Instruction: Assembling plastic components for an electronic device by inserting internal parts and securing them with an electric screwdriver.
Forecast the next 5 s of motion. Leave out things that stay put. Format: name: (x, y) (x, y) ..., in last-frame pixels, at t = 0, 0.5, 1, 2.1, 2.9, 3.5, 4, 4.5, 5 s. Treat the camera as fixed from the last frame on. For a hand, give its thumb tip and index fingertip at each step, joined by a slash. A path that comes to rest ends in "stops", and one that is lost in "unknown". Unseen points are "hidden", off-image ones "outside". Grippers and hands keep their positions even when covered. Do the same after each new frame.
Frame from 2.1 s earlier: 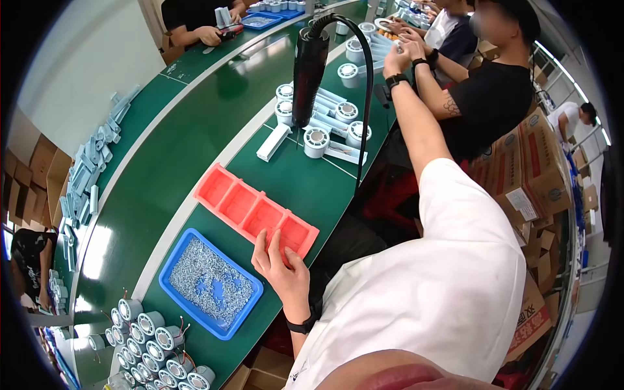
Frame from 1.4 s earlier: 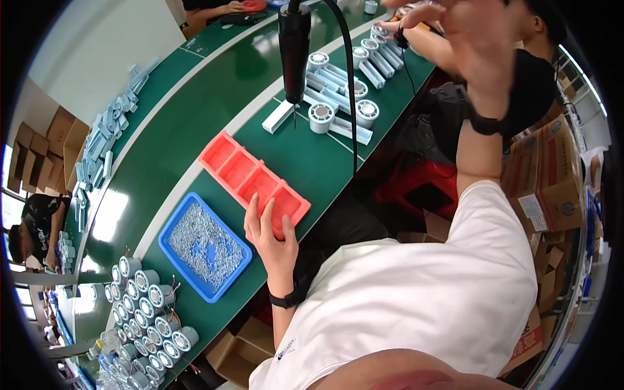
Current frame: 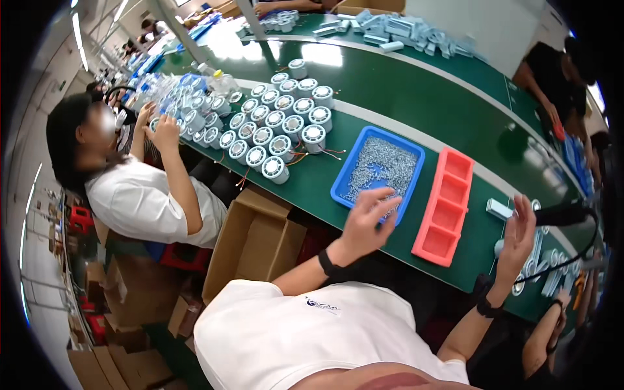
red four-slot jig: (446, 206) (446, 206) (446, 206) (445, 212) (432, 239) (438, 238) stops
light blue fan handle shell: (499, 210) (499, 210) (493, 222) (460, 238) (441, 272) (474, 250) (492, 174) (480, 192) (462, 202)
round fan head with wires: (314, 137) (314, 137) (312, 134) (464, 167) (442, 194) (451, 200) (456, 207) (453, 210) (444, 202)
left hand: (393, 209)/(399, 193) (341, 154)/(348, 135) (321, 147)/(320, 128) (464, 171)/(455, 150) (439, 204)/(443, 184) (450, 195)/(455, 193) (455, 200)/(460, 199) (453, 203)/(459, 198) (443, 213)/(450, 187)
right hand: (520, 221)/(529, 196) (495, 224)/(506, 203) (499, 225)/(497, 210) (453, 243)/(464, 229) (435, 279)/(445, 262) (463, 252)/(473, 242) (487, 185)/(486, 169) (471, 201)/(474, 183) (458, 210)/(462, 196)

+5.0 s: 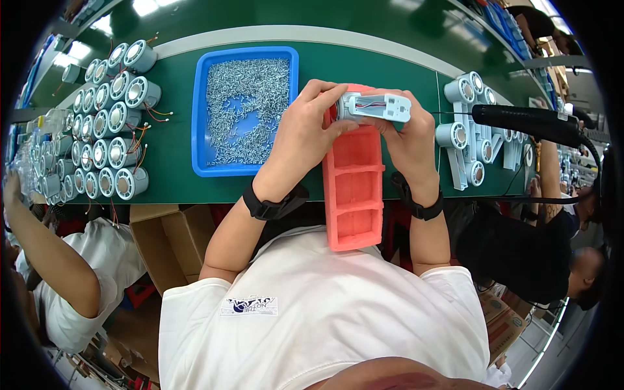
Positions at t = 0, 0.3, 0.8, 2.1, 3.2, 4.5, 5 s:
light blue fan handle shell: (376, 106) (368, 97) (385, 77) stops
light blue fan handle shell: hidden hidden hidden outside (409, 167) (443, 120) (418, 126)
round fan head with wires: (347, 107) (350, 107) (358, 90) stops
round fan head with wires: hidden hidden hidden hidden (172, 52) (373, 138) (365, 135)
left hand: (351, 122)/(349, 85) (352, 123)/(350, 87) (334, 94)/(328, 54) outside (180, 53)/(165, 33) (373, 141)/(380, 134) (372, 150)/(382, 129)
right hand: (371, 113)/(371, 95) (370, 111)/(368, 92) (387, 125)/(393, 96) (398, 150)/(403, 134) (397, 166)/(391, 146) (415, 136)/(414, 104) (387, 147)/(394, 120)

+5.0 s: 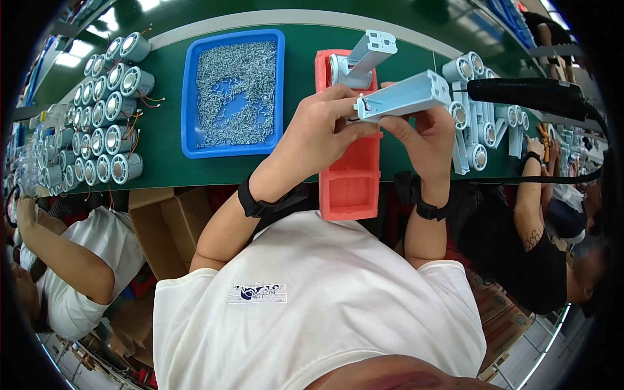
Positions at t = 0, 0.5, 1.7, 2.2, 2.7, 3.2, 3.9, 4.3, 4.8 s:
light blue fan handle shell: (403, 97) (376, 125) (374, 125) (376, 102) stops
light blue fan handle shell: hidden hidden hidden hidden hidden hidden (361, 211) (422, 132) (416, 126)
round fan head with wires: (353, 113) (355, 112) (347, 108) (349, 92) stops
round fan head with wires: hidden hidden hidden hidden hidden hidden (133, 121) (133, 121) (149, 115)
left hand: (361, 128)/(370, 106) (348, 129)/(350, 94) (337, 130)/(339, 85) outside outside outside (290, 268)/(300, 263) (165, 137)/(142, 110) (158, 119)/(134, 104)
right hand: (375, 124)/(382, 96) (379, 129)/(375, 104) (376, 129)/(380, 103) (377, 146)/(375, 138) (375, 150)/(371, 141) (363, 144)/(359, 131) (402, 237)/(349, 185) (423, 138)/(411, 118) (405, 136)/(413, 119)

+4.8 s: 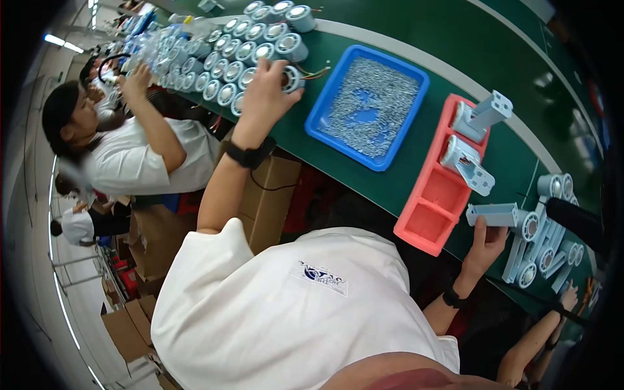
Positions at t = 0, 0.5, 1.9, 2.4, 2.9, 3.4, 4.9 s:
light blue fan handle shell: (493, 214) (488, 210) (472, 222) (455, 214) (453, 206) (447, 209) (460, 206)
round fan head with wires: (290, 80) (450, 192) (448, 183) (438, 187) (441, 185) (442, 186) (446, 180)
left hand: (293, 87)/(279, 64) (434, 213)/(448, 176) (438, 203)/(448, 199) (432, 207)/(447, 171) (435, 202)/(445, 167) (435, 202)/(445, 167) (421, 173)/(432, 133)
right hand: (480, 217)/(494, 206) (471, 213)/(482, 203) (449, 223)/(468, 199) (448, 209)/(457, 190) (459, 210)/(458, 186) (455, 209)/(455, 187) (468, 216)/(477, 198)

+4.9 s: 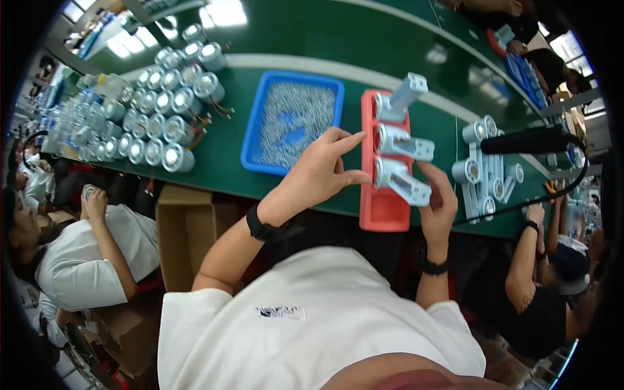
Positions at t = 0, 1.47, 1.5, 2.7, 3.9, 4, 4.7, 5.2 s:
light blue fan handle shell: hidden outside outside (440, 197) (429, 184) (439, 185) (446, 179) (445, 200)
round fan head with wires: hidden hidden hidden (208, 91) (377, 201) (385, 200) (393, 203) (385, 191)
left hand: (364, 169)/(362, 131) outside outside (209, 101)/(216, 80) (382, 215)/(388, 197) (384, 218)/(388, 206) (391, 205)/(398, 202) (394, 212)/(404, 208)
right hand: (417, 188)/(418, 170) (389, 221)/(390, 205) (391, 219)/(393, 203) (448, 209)/(435, 179) (426, 191)/(427, 174) (427, 194)/(431, 177) (432, 192)/(432, 170) (432, 218)/(434, 187)

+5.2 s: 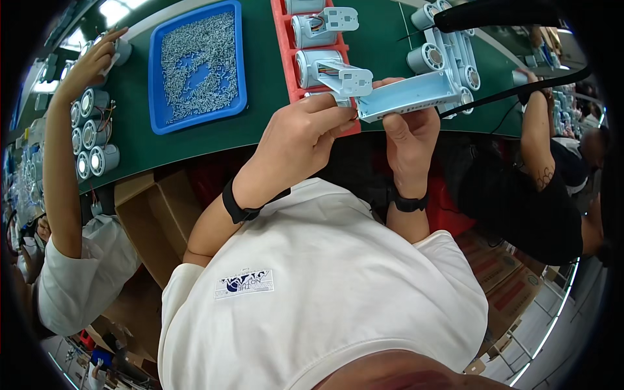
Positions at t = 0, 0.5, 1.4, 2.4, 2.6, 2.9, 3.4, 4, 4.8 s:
light blue fan handle shell: (408, 97) (419, 126) (356, 123) (327, 133) (329, 129) (343, 116) (345, 121) stops
round fan head with wires: (330, 99) (330, 101) (324, 111) (328, 108) (328, 110) (319, 106) (324, 113) stops
black electric screwdriver: (495, 15) (495, 15) (495, 15) (495, 15) (495, 15) (495, 15) (500, 21) (498, 40) (490, 15)
pinch of small screws: hidden hidden hidden hidden hidden hidden (220, 30) (184, 40) (206, 40)
left hand: (340, 122)/(351, 114) (331, 122)/(348, 112) (331, 136)/(332, 100) (326, 128)/(323, 91) (326, 126)/(322, 92) (308, 120)/(301, 88) (233, 42)/(226, 25) (178, 39)/(193, 39) (193, 39)/(208, 39)
right hand: (390, 120)/(386, 80) (452, 158)/(429, 104) (376, 146)/(380, 90) (360, 120)/(347, 102) (357, 119)/(343, 98) (365, 112)/(364, 87) (497, 11)/(505, 4) (542, 70)/(478, 6) (532, 48)/outside

